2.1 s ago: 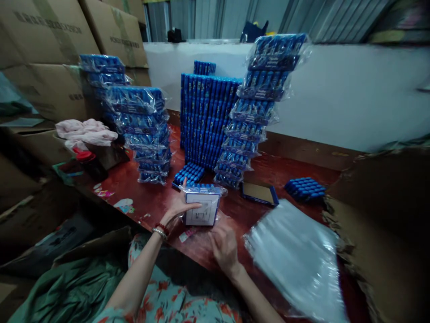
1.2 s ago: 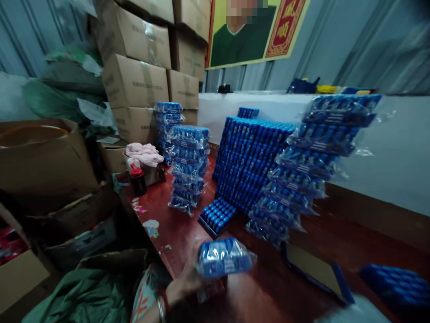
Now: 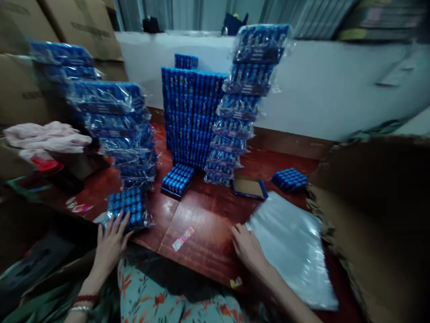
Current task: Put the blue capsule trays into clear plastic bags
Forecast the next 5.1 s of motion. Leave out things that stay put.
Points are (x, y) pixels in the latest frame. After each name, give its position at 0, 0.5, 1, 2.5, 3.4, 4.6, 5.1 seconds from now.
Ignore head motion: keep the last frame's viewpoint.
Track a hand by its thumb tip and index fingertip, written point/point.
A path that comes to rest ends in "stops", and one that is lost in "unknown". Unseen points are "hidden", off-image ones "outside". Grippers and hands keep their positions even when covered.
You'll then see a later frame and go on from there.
blue capsule tray: (178, 179) (178, 179) (178, 179) (178, 179) (178, 179) (179, 182) (210, 228)
clear plastic bag: hidden (289, 247) (294, 253) (204, 263) (183, 235) (171, 249) (155, 195)
left hand: (130, 229)/(129, 213) (185, 227)/(193, 217) (244, 234)/(259, 220) (202, 266)/(199, 246) (170, 256)/(179, 260) (174, 271)/(174, 278) (155, 195)/(155, 192)
right hand: (238, 238)/(232, 235) (273, 233)/(270, 236) (255, 224)/(254, 231) (220, 261)/(217, 258) (198, 264)/(196, 251) (183, 200)/(177, 199) (231, 237)/(234, 231)

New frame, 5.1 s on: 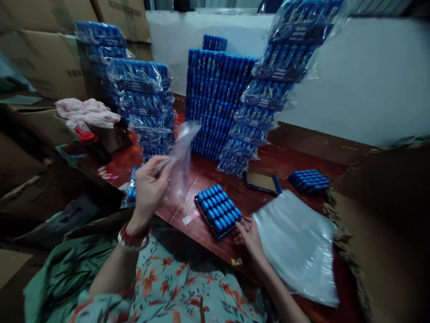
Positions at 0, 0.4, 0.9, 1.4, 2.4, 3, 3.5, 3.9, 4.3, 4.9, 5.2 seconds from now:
blue capsule tray: (218, 210) (218, 211) (230, 247) (249, 257) (252, 252) (228, 231) (230, 242) (225, 231) (217, 230) stops
clear plastic bag: (180, 161) (191, 164) (194, 192) (210, 207) (194, 193) (189, 188) stops
left hand: (178, 164)/(178, 163) (199, 181)/(203, 182) (197, 190)/(198, 192) (204, 214)/(201, 214) (210, 205)/(209, 210) (208, 199)/(208, 207) (203, 200)/(203, 206) (205, 203)/(205, 208) (200, 201)/(201, 207) (206, 201)/(208, 197) (213, 195)/(214, 195)
right hand: (237, 220)/(241, 216) (231, 224)/(233, 210) (244, 267)/(248, 261) (265, 283)/(264, 267) (264, 279)/(266, 269) (235, 256)/(239, 248) (239, 266)/(243, 257) (234, 256)/(238, 247) (226, 252)/(231, 245) (225, 248)/(233, 243) (225, 248)/(233, 242)

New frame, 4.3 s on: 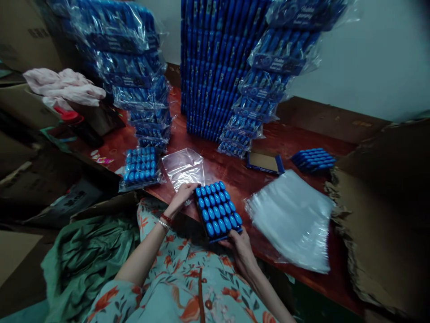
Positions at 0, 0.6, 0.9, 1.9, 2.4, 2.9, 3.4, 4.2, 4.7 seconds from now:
blue capsule tray: (218, 211) (218, 212) (216, 212) (214, 211) (216, 212) (204, 220) (208, 223) (215, 219) (215, 217)
clear plastic bag: (185, 171) (189, 174) (188, 173) (199, 178) (205, 179) (195, 170) (198, 175) (207, 175) (206, 170)
left hand: (199, 184)/(201, 189) (206, 184)/(208, 180) (213, 177)/(214, 177) (226, 193)/(229, 196) (210, 195)/(211, 196) (209, 174)/(202, 183) (213, 191)/(208, 197) (201, 228)/(193, 200) (189, 186)/(191, 185)
right hand: (226, 231)/(231, 224) (226, 228)/(233, 222) (225, 227)/(233, 221) (226, 227)/(232, 219) (224, 229)/(229, 223) (222, 232)/(225, 225) (221, 235)/(224, 225) (228, 243)/(232, 235) (223, 186)/(220, 186)

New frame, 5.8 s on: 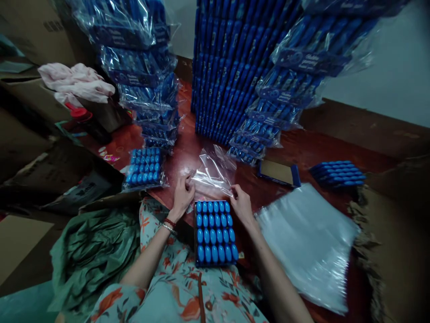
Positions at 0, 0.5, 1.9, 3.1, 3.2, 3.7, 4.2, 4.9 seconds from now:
blue capsule tray: (216, 232) (216, 232) (216, 232) (216, 232) (216, 232) (216, 232) (216, 232) (222, 212)
clear plastic bag: (212, 175) (209, 174) (213, 184) (210, 184) (212, 184) (218, 190) (218, 229) (223, 209)
left hand: (193, 185)/(192, 176) (188, 185)/(192, 181) (195, 207)/(196, 200) (200, 199)/(198, 203) (202, 197)/(199, 201) (198, 208)/(197, 211) (182, 262)/(182, 269) (192, 225)/(196, 226)
right hand: (232, 195)/(228, 189) (231, 192)/(229, 186) (234, 212)/(234, 212) (238, 207)/(236, 204) (234, 205)/(231, 204) (244, 222)/(246, 214) (245, 284)/(240, 285) (234, 242)/(233, 247)

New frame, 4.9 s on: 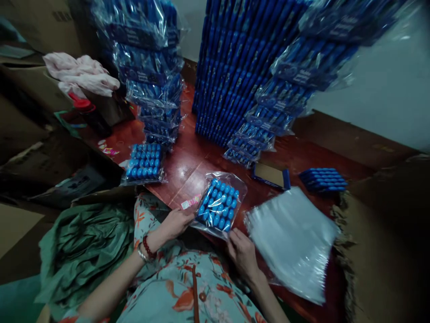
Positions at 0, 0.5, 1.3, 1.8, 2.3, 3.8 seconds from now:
blue capsule tray: (218, 206) (227, 183) (219, 187) (218, 188) (212, 184) (219, 183)
clear plastic bag: (219, 205) (230, 177) (224, 175) (220, 179) (214, 176) (221, 182)
left hand: (188, 220)/(192, 221) (207, 151)/(204, 159) (210, 139)/(217, 141) (214, 146)/(218, 152) (202, 138)/(209, 145) (202, 204)/(208, 207)
right hand: (228, 236)/(226, 241) (273, 165)/(271, 167) (272, 144)/(279, 137) (230, 128)/(227, 130) (254, 212)/(243, 200) (244, 180)/(246, 189)

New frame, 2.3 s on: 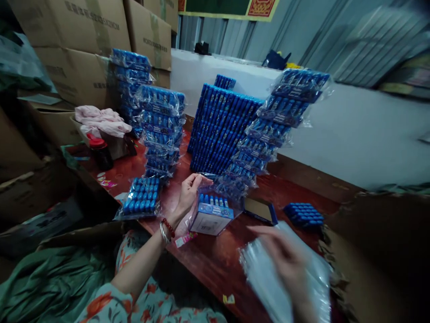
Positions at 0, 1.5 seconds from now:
left hand: (202, 175)/(207, 180) (199, 237)/(205, 241)
right hand: (247, 240)/(237, 229) (237, 212)/(239, 221)

